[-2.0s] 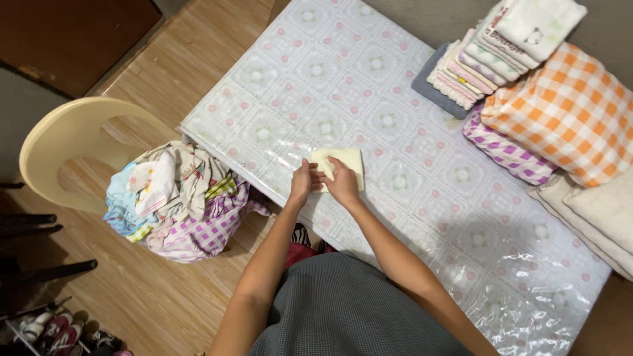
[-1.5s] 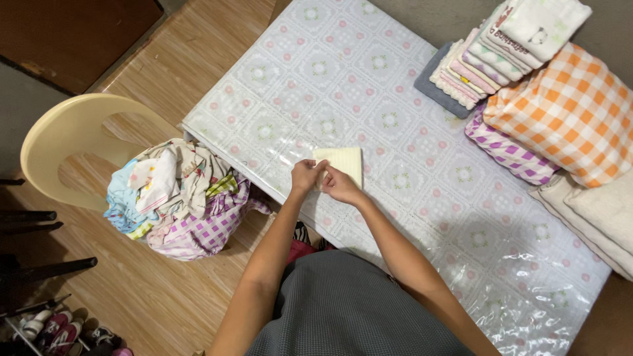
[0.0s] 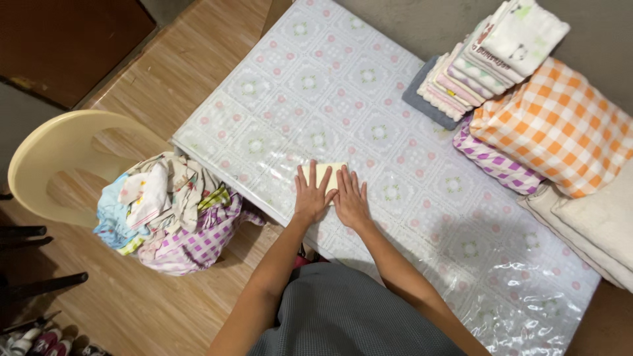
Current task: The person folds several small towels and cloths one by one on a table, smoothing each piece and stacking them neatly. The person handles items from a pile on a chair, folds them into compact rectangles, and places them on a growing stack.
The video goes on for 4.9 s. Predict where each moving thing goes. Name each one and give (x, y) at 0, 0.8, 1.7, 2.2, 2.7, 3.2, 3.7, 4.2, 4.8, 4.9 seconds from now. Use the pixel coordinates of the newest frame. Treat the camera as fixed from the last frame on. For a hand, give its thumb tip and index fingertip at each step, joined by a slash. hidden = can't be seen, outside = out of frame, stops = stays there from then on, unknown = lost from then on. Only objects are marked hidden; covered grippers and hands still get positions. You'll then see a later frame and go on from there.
pale yellow washcloth: (325, 178) (343, 164) (415, 147) (514, 30) (503, 28) (519, 27) stops
left hand: (339, 188)/(331, 165) (304, 179)/(296, 175) (400, 155)/(410, 120) (495, 38)/outside (485, 16)/outside (427, 45)/(435, 44) (349, 145)/(354, 140) (215, 239)/(222, 230) (145, 255)/(157, 246) (142, 250)/(155, 241)
right hand: (334, 192)/(340, 170) (354, 173)/(353, 166) (427, 169)/(446, 141) (527, 56)/(551, 37) (524, 43)/(532, 32) (556, 56)/(561, 50) (391, 173)/(394, 165) (270, 231)/(268, 224) (194, 235)/(192, 233) (187, 233)/(186, 228)

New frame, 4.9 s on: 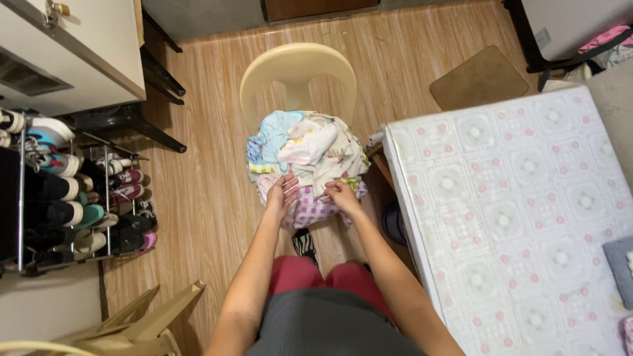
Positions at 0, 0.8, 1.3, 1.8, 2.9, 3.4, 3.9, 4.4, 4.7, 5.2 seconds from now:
white towel with pink stripes and yellow prints: (309, 142) (313, 145) (339, 154) (366, 180) (480, 263) (518, 257) (514, 251) outside (556, 219) (509, 231)
left hand: (283, 178)/(294, 176) (285, 171)/(289, 169) (340, 161)/(337, 126) (345, 133)/(352, 139) (485, 215)/(477, 208) (508, 213)/(517, 193) (508, 200)/(514, 197) (611, 160)/(626, 150) (493, 198)/(498, 185) (440, 223)/(434, 217)
right hand: (327, 191)/(325, 185) (320, 162)/(318, 154) (346, 135)/(344, 124) (385, 184)/(389, 173) (517, 280)/(512, 266) (579, 295)/(569, 288) (567, 277)/(559, 275) outside (546, 269)/(545, 270) (492, 284)/(494, 284)

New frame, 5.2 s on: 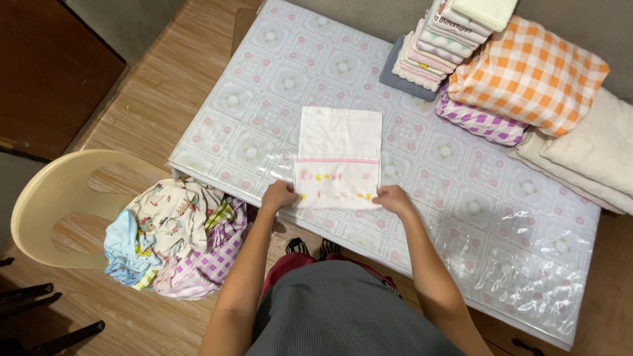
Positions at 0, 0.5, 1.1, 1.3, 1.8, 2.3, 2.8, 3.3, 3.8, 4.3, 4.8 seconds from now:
white towel with pink stripes and yellow prints: (339, 159) (340, 164) (330, 185) (327, 193) (329, 193) (326, 192) (327, 192) (327, 185) (327, 179) (329, 175) (327, 181)
left hand: (297, 198)/(293, 196) (316, 189)/(314, 165) (300, 163)/(301, 159) (300, 151)/(299, 148) (306, 150)/(303, 148) (306, 159)/(303, 151) (307, 165)/(306, 149) (309, 161)/(309, 148) (304, 145)/(304, 159) (306, 164)/(307, 159) (295, 148)/(294, 147)
right hand: (371, 200)/(376, 197) (352, 186)/(358, 161) (338, 185)/(338, 175) (329, 179)/(330, 173) (325, 178)/(318, 145) (327, 178)/(315, 145) (328, 178)/(316, 144) (337, 188)/(341, 175) (337, 157)/(336, 154) (356, 155)/(361, 144) (362, 152)/(365, 148)

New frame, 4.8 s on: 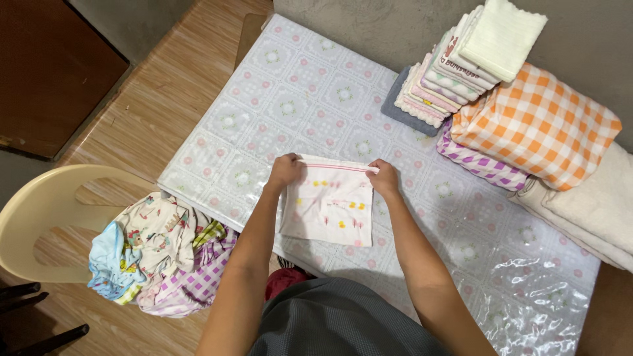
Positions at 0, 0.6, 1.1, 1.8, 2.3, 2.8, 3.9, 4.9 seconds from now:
left hand: (299, 164)/(298, 161) (297, 157)/(288, 158) (300, 157)/(284, 146) (316, 191)/(303, 168) (330, 238)/(325, 205) (327, 234)/(330, 228) (282, 209)/(284, 213) (290, 175)/(286, 176)
right hand: (368, 172)/(371, 167) (367, 169)/(374, 171) (368, 164)/(380, 168) (337, 193)/(344, 174) (341, 241)/(346, 217) (337, 250)/(335, 236) (371, 214)/(369, 210) (369, 176)/(371, 176)

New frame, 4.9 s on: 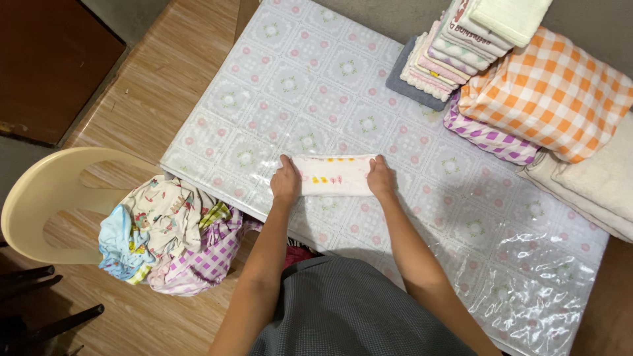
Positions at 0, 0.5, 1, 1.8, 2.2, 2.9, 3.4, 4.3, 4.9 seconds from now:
white towel with pink stripes and yellow prints: (333, 175) (332, 175) (336, 177) (335, 176) (336, 182) (339, 179) (339, 181) (346, 181) (316, 182)
left hand: (291, 162)/(287, 162) (293, 159)/(287, 162) (328, 181)/(333, 161) (306, 164)/(308, 155) (296, 178)/(306, 162) (296, 157)/(293, 162) (301, 163)/(293, 159) (348, 202)/(344, 164) (289, 176)/(302, 185)
right hand: (371, 161)/(374, 160) (371, 153)/(377, 166) (345, 188)/(339, 171) (371, 167)/(364, 156) (375, 172)/(373, 164) (379, 162)/(380, 160) (376, 168)/(381, 164) (369, 161)/(375, 159) (303, 188)/(310, 165)

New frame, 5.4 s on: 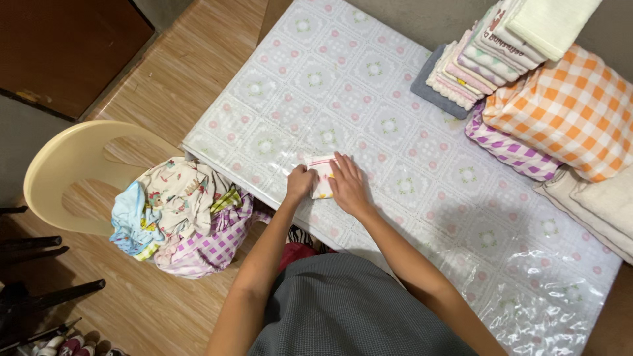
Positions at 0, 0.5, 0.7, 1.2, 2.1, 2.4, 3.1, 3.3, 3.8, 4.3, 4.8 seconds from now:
white towel with pink stripes and yellow prints: (327, 177) (329, 175) (333, 173) (335, 174) (442, 135) (465, 122) outside outside outside outside outside
left hand: (314, 173)/(309, 172) (315, 164)/(303, 159) (315, 167)/(303, 165) (318, 163)/(312, 165) (432, 124)/(418, 110) (441, 133)/(461, 112) outside outside outside outside/(475, 7) (465, 8)/(468, 24)
right hand: (330, 179)/(331, 161) (321, 184)/(322, 161) (339, 171)/(352, 156) (339, 170)/(348, 161) (459, 135)/(459, 138) (480, 115)/(480, 113) (594, 5)/outside (553, 12)/(551, 17) (557, 15)/(557, 15) outside outside

